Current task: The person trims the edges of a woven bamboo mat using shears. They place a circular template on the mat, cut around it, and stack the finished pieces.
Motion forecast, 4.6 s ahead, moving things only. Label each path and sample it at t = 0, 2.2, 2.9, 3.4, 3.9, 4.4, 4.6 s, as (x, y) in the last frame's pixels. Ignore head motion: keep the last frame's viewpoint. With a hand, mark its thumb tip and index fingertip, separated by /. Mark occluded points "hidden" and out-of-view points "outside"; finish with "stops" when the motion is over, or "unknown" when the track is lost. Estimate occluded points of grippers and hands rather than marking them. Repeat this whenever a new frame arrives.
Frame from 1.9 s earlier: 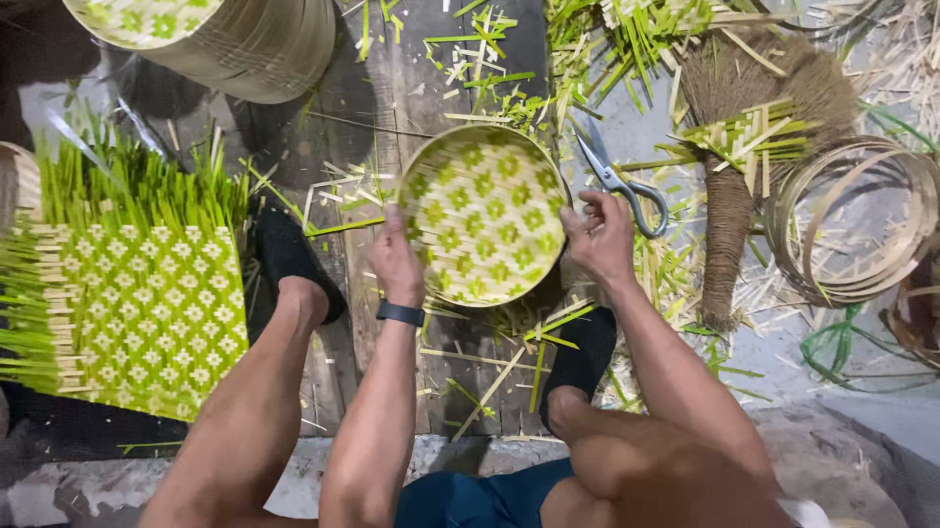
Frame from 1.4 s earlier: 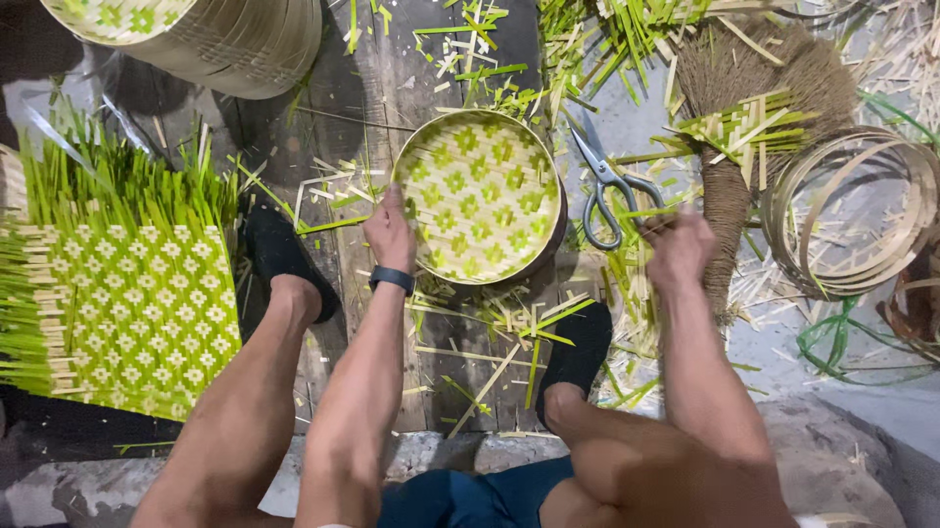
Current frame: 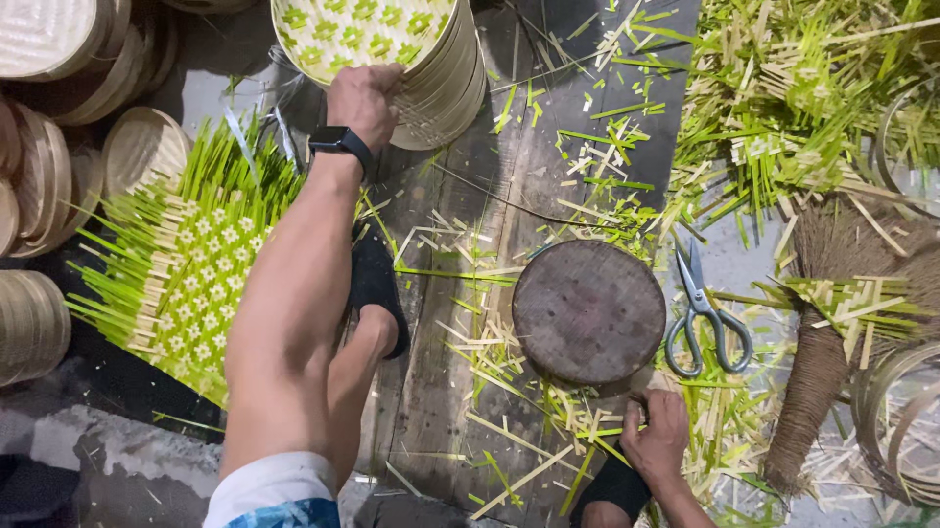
round green-patterned woven tray: (364, 18) outside outside (366, 26) (394, 34) stops
green woven bamboo mat: (198, 286) (198, 286) (198, 286) (198, 286) (262, 271) (193, 197) (177, 216)
left hand: (392, 105)/(402, 71) (485, 120)/(489, 82) (422, 111)/(413, 64) (387, 93)/(402, 77) (336, 341)/(288, 303) (140, 302)/(144, 291) (153, 303)/(163, 292)
right hand: (634, 408)/(642, 393) (811, 177)/(806, 172) unknown

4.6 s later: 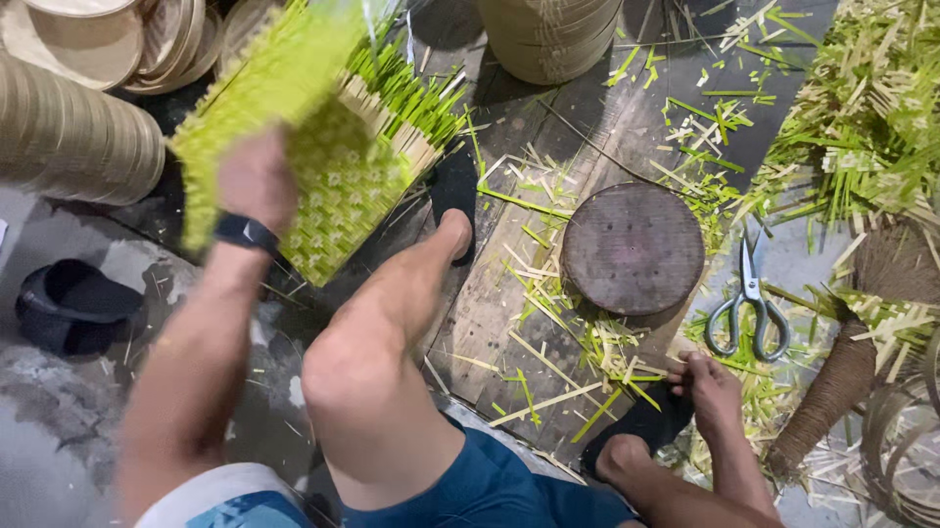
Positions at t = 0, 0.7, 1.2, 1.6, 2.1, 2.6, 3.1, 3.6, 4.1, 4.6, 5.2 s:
green woven bamboo mat: (272, 95) (674, 319) (675, 242) (639, 252) (616, 248) (669, 242) stops
thin bamboo hoop: outside outside outside outside outside (839, 226) (706, 229) (783, 167) (700, 373) (681, 331) (694, 214)
left hand: (273, 148)/(282, 141) (600, 362)/(648, 331) (588, 289)/(577, 246) (562, 241)/(550, 233) (562, 235)/(549, 225) (709, 158)/(732, 170) (637, 150)/(625, 181) (660, 212)/(691, 213) (723, 187)/(689, 265) (706, 179)/(698, 236) (656, 127)/(639, 166)
right hand: (692, 356)/(680, 358) (813, 347)/(759, 334) (732, 287)/(730, 288) (725, 275)/(723, 268) outside outside (880, 242)/(825, 251) outside/(920, 246) (719, 277)/(729, 268) (772, 238)/(789, 224) outside/(865, 227)

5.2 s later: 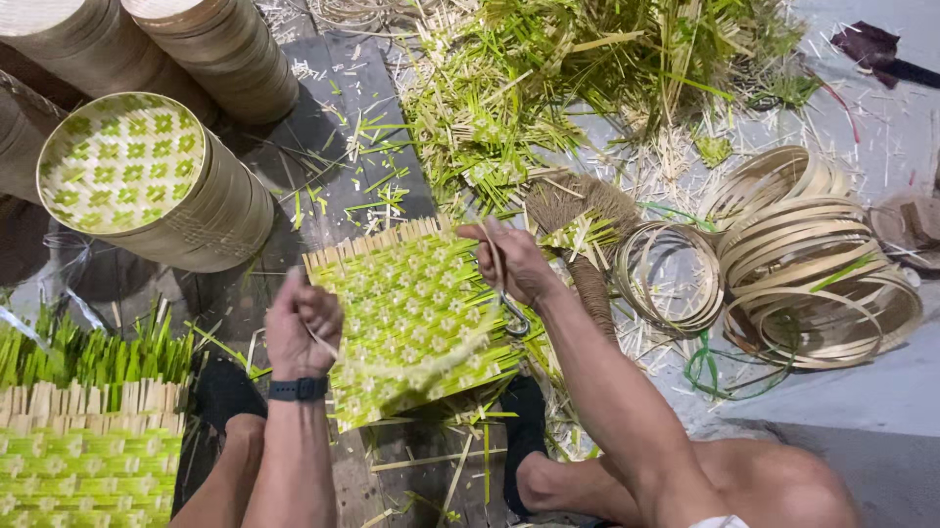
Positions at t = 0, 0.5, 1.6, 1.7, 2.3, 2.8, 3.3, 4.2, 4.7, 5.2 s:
thin bamboo hoop: (404, 290) (398, 297) (408, 332) (408, 333) (411, 330) (413, 337) (406, 339) (408, 324) (404, 314) (407, 323)
left hand: (298, 272)/(308, 303) (294, 274)/(303, 302) (352, 361)/(341, 357) (352, 363)/(342, 357) (355, 358)/(344, 356) (352, 357)/(346, 359) (355, 347)/(345, 343) (386, 279)/(381, 281) (390, 269)/(385, 272) (390, 269)/(384, 284)
right hand: (489, 224)/(463, 240) (474, 245)/(459, 259) (462, 312)/(468, 305) (463, 311)/(468, 304) (467, 310)/(471, 304) (469, 318)/(474, 312) (450, 331)/(458, 309) (395, 400)/(382, 370) (405, 270)/(399, 264) (424, 270)/(419, 266)

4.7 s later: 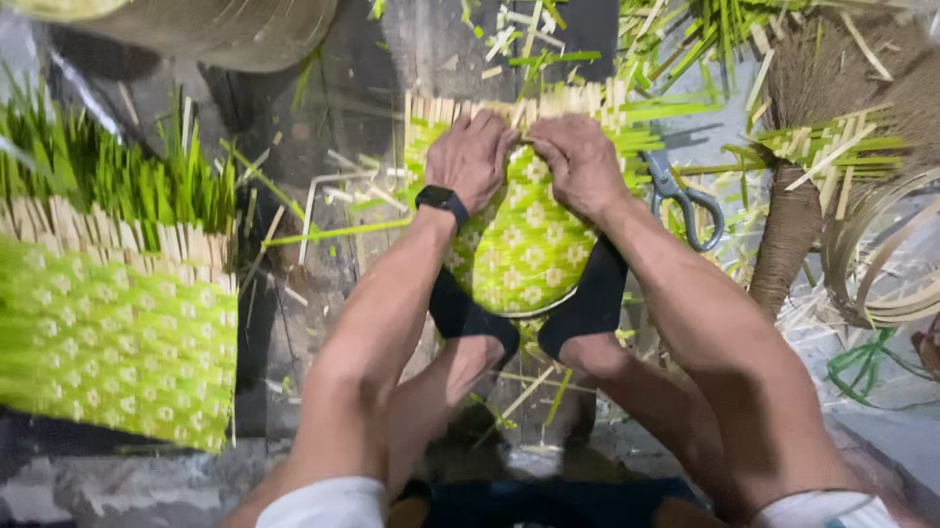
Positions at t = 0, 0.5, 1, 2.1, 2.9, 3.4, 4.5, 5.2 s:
round wooden template block: hidden hidden hidden hidden hidden hidden (532, 281) (528, 247)
green woven bamboo mat: (521, 213) (517, 218) (515, 225) (508, 244) (490, 170) (522, 224) (556, 271) (533, 250)
thin bamboo hoop: (521, 227) (517, 226) (516, 228) (509, 244) (490, 172) (526, 224) (530, 270) (522, 243)
grey-handled metal shears: (671, 194) (671, 194) (671, 194) (671, 194) (671, 194) hidden (654, 225) (650, 305)
left hand: (513, 138)/(503, 138) (509, 125)/(494, 143) (514, 131)/(494, 154) (438, 177)/(443, 194) (362, 181)/(372, 196) (383, 260)/(402, 237) (551, 340)/(579, 246) (598, 267)/(517, 212)
right hand: (537, 149)/(531, 136) (565, 149)/(559, 138) (569, 149)/(571, 173) (466, 154)/(499, 166) (741, 224)/(750, 216) (615, 271)/(623, 252) (665, 275)/(678, 266) (644, 302)/(671, 275)

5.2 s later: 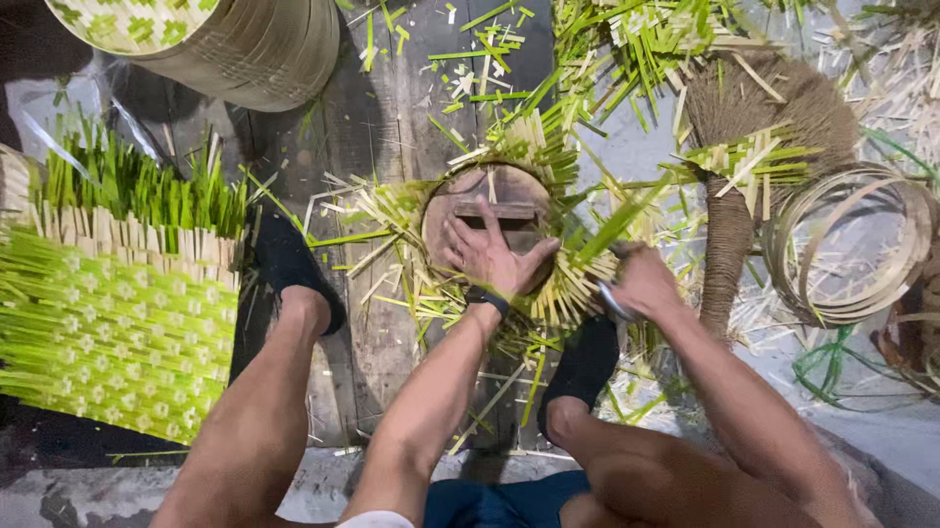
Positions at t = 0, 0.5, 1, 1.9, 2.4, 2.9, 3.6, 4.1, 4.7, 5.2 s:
round wooden template block: (489, 227) (496, 227) (500, 237) (513, 242) (510, 245) (502, 251) stops
thin bamboo hoop: (489, 230) (496, 228) (499, 239) (512, 243) (509, 246) (502, 253) stops
grey-handled metal shears: (609, 286) (594, 241) (590, 235) (592, 213) (589, 224) (615, 221) (593, 226) (589, 239) (602, 223) (593, 224)
left hand: (552, 243)/(477, 196) (532, 268)/(504, 195) (524, 283)/(518, 206) (546, 270)/(513, 204) (528, 279)/(486, 205) (508, 294)/(507, 211) (534, 277)/(490, 218) (514, 301)/(503, 225) (542, 269)/(500, 215) (533, 297)/(522, 226)
right hand: (600, 279)/(624, 255) (607, 242)/(623, 244) (603, 247)/(618, 253) (605, 233)/(632, 209) (600, 236)/(617, 228) (610, 241)/(619, 240) (602, 237)/(627, 221) (597, 244)/(605, 228) (617, 240)/(637, 214) (613, 238)/(630, 224)

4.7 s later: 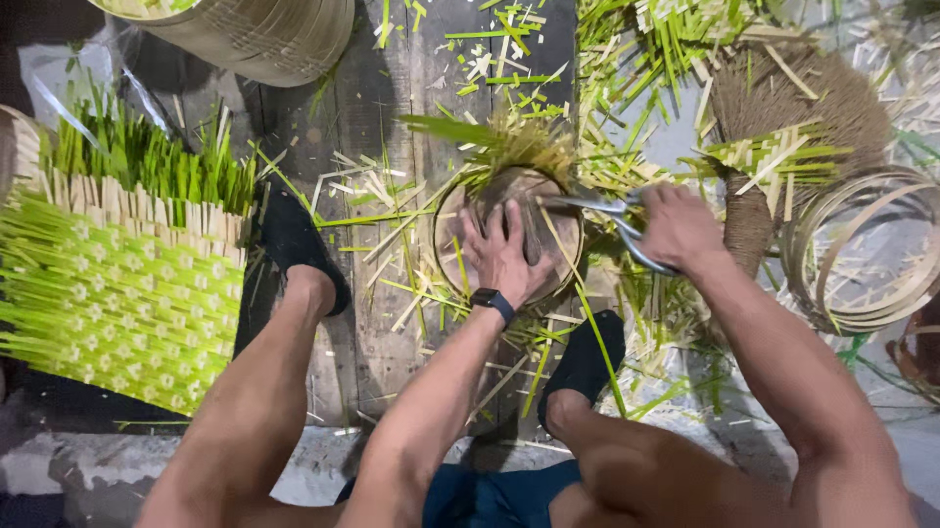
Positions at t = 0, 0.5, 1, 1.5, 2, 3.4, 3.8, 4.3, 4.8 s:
green woven bamboo mat: (508, 230) (514, 233) (506, 244) (503, 249) (511, 248) (506, 250) (518, 246) (516, 230) (507, 233)
grey-handled metal shears: (614, 213) (605, 213) (596, 229) (671, 196) (666, 210) (666, 210) (666, 210) (667, 207) (663, 228)
left hand: (550, 257)/(510, 200) (538, 285)/(533, 212) (523, 289)/(535, 221) (463, 231)/(427, 211) (455, 248)/(428, 252) (438, 253)/(422, 255) (466, 246)/(433, 240) (551, 258)/(488, 193) (549, 256)/(489, 193)
right hand: (628, 232)/(651, 206) (625, 229)/(643, 215) (618, 239)/(610, 223) (655, 221)/(675, 216) (559, 245)/(590, 255) (559, 258)/(580, 239) (571, 252)/(588, 254) (644, 240)/(689, 217) (655, 268)/(674, 257)

